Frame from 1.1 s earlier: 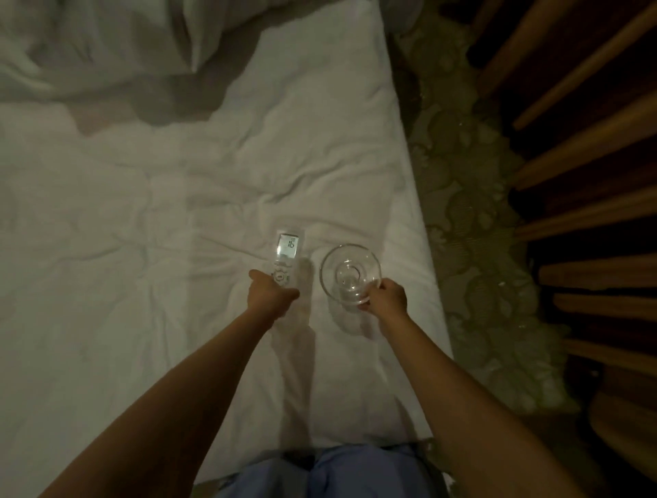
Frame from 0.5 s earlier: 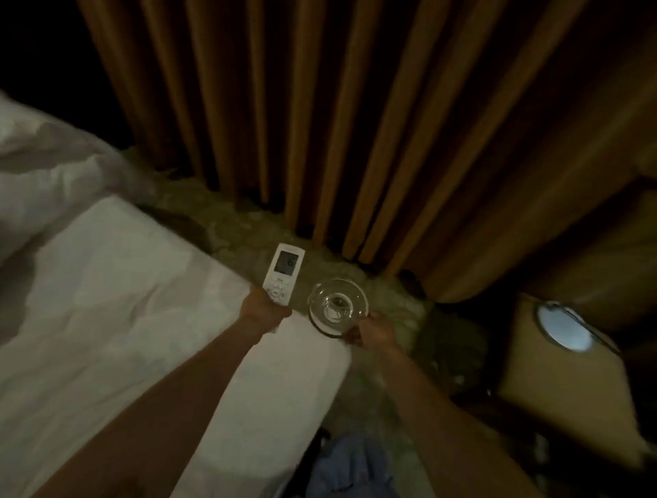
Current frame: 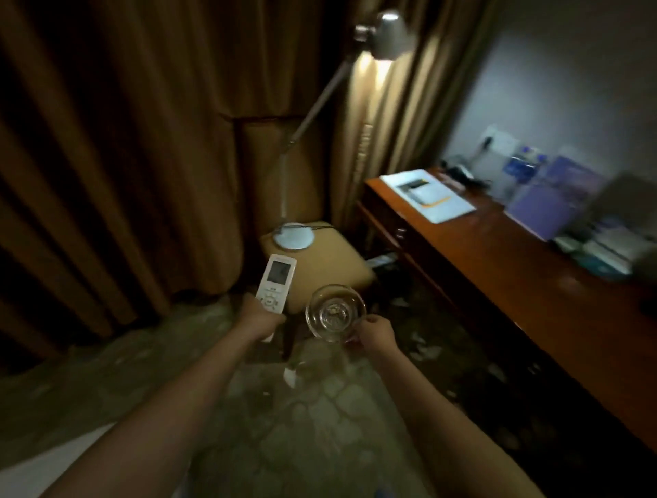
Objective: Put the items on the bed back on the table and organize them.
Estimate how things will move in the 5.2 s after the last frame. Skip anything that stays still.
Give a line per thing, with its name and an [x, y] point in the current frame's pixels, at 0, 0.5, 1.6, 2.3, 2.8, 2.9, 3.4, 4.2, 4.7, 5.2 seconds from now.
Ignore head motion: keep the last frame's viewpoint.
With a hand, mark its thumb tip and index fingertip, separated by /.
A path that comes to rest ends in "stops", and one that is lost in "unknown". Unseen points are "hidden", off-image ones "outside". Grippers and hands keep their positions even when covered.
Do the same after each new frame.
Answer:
white remote control: [273, 291] [520, 307] [605, 302] [631, 309] outside outside outside [655, 317] stops
clear glass ashtray: [335, 313] [571, 358] [628, 337] [629, 334] [629, 334] [629, 334] [629, 334] [629, 334] [642, 341] outside
left hand: [284, 318]/[262, 298] [526, 334]/[498, 310] [597, 314]/[589, 301] [617, 305]/[621, 296] [656, 323]/outside outside outside [623, 301]/[616, 297] [632, 322]/[637, 325] outside
right hand: [354, 331]/[349, 327] [593, 381]/[590, 377] [639, 353]/[641, 345] [653, 335]/[656, 333] outside outside outside outside outside outside

